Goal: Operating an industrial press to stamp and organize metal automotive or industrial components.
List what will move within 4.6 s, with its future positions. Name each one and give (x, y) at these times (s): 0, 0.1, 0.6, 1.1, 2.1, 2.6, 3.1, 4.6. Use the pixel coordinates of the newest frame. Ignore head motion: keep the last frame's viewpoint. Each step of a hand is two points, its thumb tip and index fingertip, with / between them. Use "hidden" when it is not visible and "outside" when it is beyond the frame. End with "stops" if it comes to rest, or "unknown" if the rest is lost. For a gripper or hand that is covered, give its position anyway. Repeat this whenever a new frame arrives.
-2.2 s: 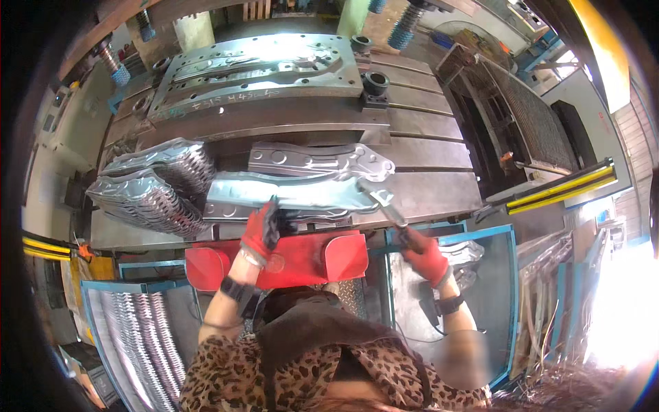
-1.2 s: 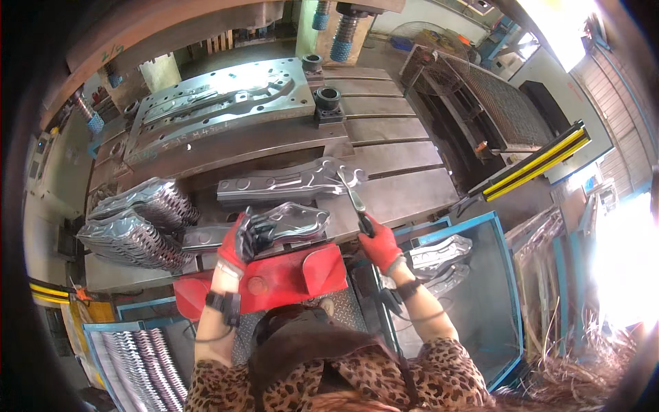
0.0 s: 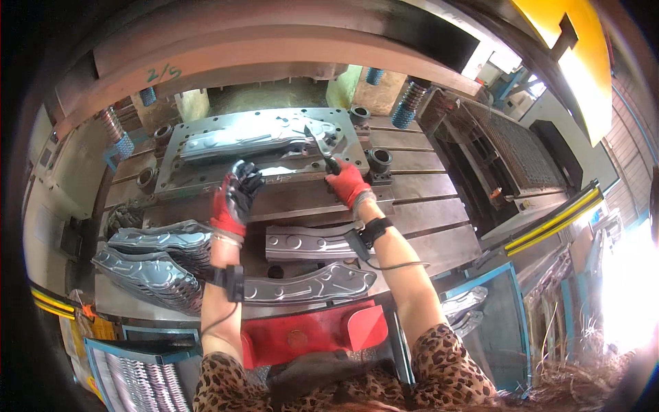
metal tongs with black handles: (324, 152) (325, 150) (350, 187) hidden hidden hidden (390, 193) (408, 287)
long stamped steel panel: (257, 138) (257, 136) (258, 135) (258, 135) (258, 135) (258, 135) (258, 135) (308, 267)
left hand: (229, 174)/(244, 164) (240, 202)/(255, 193) (231, 289)/(229, 281) (202, 342)/(203, 339) (208, 342)/(209, 338) (207, 347)/(205, 346) (232, 306)/(223, 298) (270, 273)/(281, 269)
right hand: (328, 175)/(330, 160) (330, 175)/(330, 163) (359, 221)/(359, 198) (387, 324)/(391, 314) (368, 320)/(368, 320) (396, 320)/(393, 318) (385, 235)/(392, 207) (424, 313)/(420, 291)

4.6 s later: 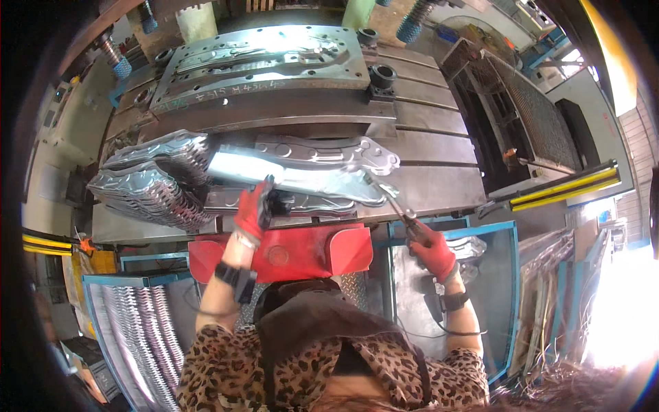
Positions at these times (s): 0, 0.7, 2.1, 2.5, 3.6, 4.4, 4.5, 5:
metal tongs with black handles: (399, 211) (391, 186) (392, 194) (341, 75) (328, 60) hidden hidden hidden
long stamped steel panel: (297, 179) (285, 193) stops
long stamped steel panel: (327, 153) (327, 153) (296, 156) (263, 63) (250, 50) (259, 46) stops
left hand: (255, 182)/(267, 179) (243, 200)/(253, 211) (278, 168)/(281, 168) (233, 77)/(244, 76) (216, 163)/(217, 155) (199, 263)/(201, 262) (203, 261)/(201, 258) (200, 262)/(201, 257)
right hand: (413, 244)/(412, 219) (390, 213)/(391, 193) (398, 230)/(399, 206) (343, 107)/(349, 85) (339, 91)/(338, 75) (384, 260)/(389, 249) (369, 253)/(372, 247) (359, 249)/(359, 251)

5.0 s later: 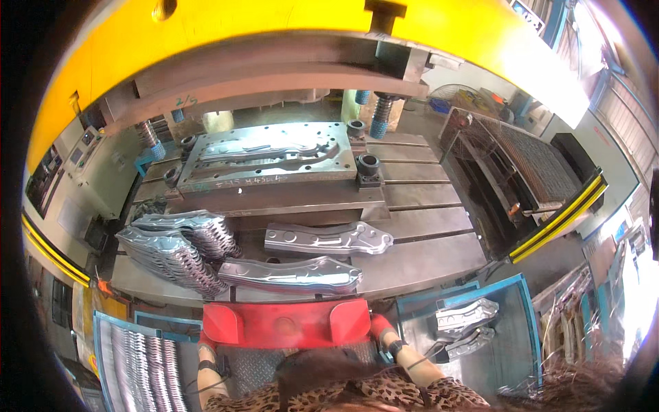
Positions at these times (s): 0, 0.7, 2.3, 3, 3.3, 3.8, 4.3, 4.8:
metal tongs with black handles: hidden hidden (332, 196) (361, 283) (361, 283) (378, 253) (388, 261) (344, 184)
long stamped steel panel: (266, 145) hidden (270, 165) (291, 273) stops
long stamped steel panel: (328, 239) (328, 239) (328, 239) (328, 239) (328, 239) (328, 239) (336, 240) (281, 166)
left hand: (213, 328)/(215, 324) (216, 334)/(216, 328) (241, 201)/(251, 197) (260, 275)/(271, 287) (259, 274)/(270, 286) (273, 272)/(291, 287) (305, 249)/(309, 253) (252, 177)/(263, 176)
right hand: (363, 323)/(365, 326) (364, 324)/(365, 325) (332, 224)/(336, 201) (377, 314)/(372, 293) (374, 299)/(367, 285) (377, 274)/(378, 261) (400, 298)/(401, 270) (350, 219)/(353, 198)

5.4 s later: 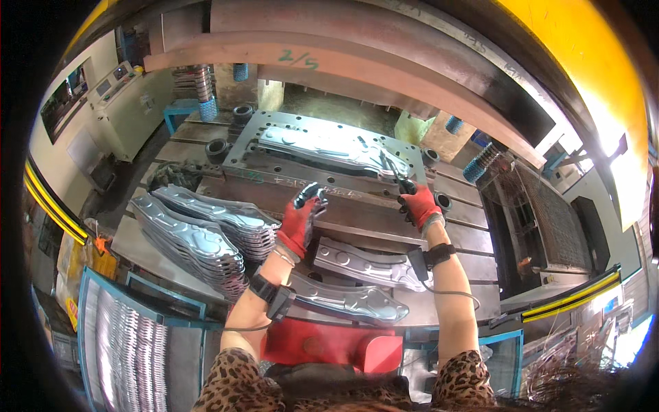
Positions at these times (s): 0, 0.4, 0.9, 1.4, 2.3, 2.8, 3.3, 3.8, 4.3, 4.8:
metal tongs with black handles: (397, 174) (389, 171) (385, 175) (456, 321) hidden hidden hidden hidden hidden hidden
long stamped steel panel: (333, 147) (329, 144) (329, 146) (350, 155) stops
left hand: (312, 197)/(318, 187) (319, 230)/(324, 217) (305, 277)/(303, 261) (188, 314)/(184, 309) (220, 317)/(220, 313) (223, 324)/(221, 317) (225, 325)/(226, 322) stops
right hand: (402, 196)/(402, 189) (390, 193)/(394, 182) (391, 201)/(394, 183) (435, 349)/(449, 337) (382, 351)/(382, 353) (382, 350)/(381, 352) (380, 349)/(380, 350) (380, 351)/(379, 353) (379, 352)/(380, 350) (382, 356)/(384, 350)

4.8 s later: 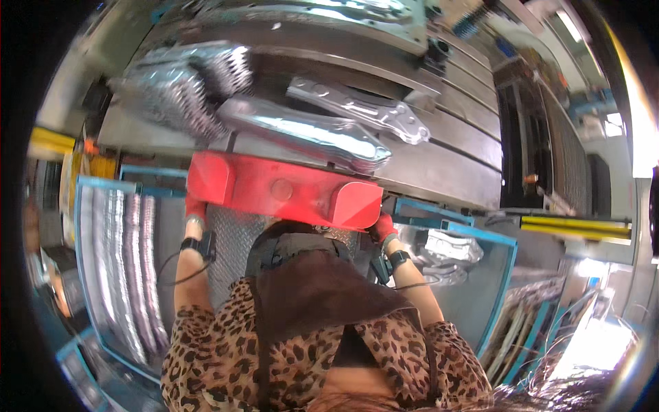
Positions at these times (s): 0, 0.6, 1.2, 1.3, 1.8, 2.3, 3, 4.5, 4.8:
left hand: (204, 189)/(199, 182) (321, 224)/(323, 210) (333, 228)/(335, 221) (309, 214)/(311, 210) (193, 192)/(200, 185) (204, 183)/(204, 182) (206, 187)/(207, 177) (281, 215)/(286, 216) (322, 231)/(323, 224)
right hand: (363, 220)/(366, 214) (370, 219)/(373, 220) (390, 224)/(389, 228) (386, 221)/(383, 226) (367, 215)/(368, 212) (365, 215)/(363, 216) (361, 211)/(360, 212) (380, 215)/(376, 215) (389, 226)/(386, 226)

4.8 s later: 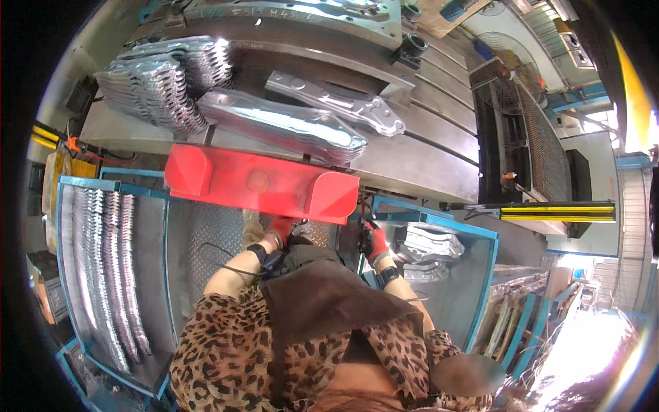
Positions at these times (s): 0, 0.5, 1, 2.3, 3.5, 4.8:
metal tongs with black handles: (368, 214) (388, 209) (392, 108) (382, 105) (389, 151) (427, 105)
long stamped steel panel: outside outside outside (310, 20) (291, 119) hidden
long stamped steel panel: (336, 101) (336, 101) (336, 101) (336, 101) (336, 101) (330, 63)
left hand: (300, 227)/(301, 221) (298, 226)/(299, 217) (286, 160)/(292, 161) (270, 22)/(284, 23) (252, 110)/(255, 132) (295, 71)/(305, 71)
right hand: (367, 221)/(364, 221) (374, 226)/(383, 216) (382, 150)/(391, 131) (374, 145)/(387, 121) (376, 174)/(391, 158) (422, 152)/(433, 124)

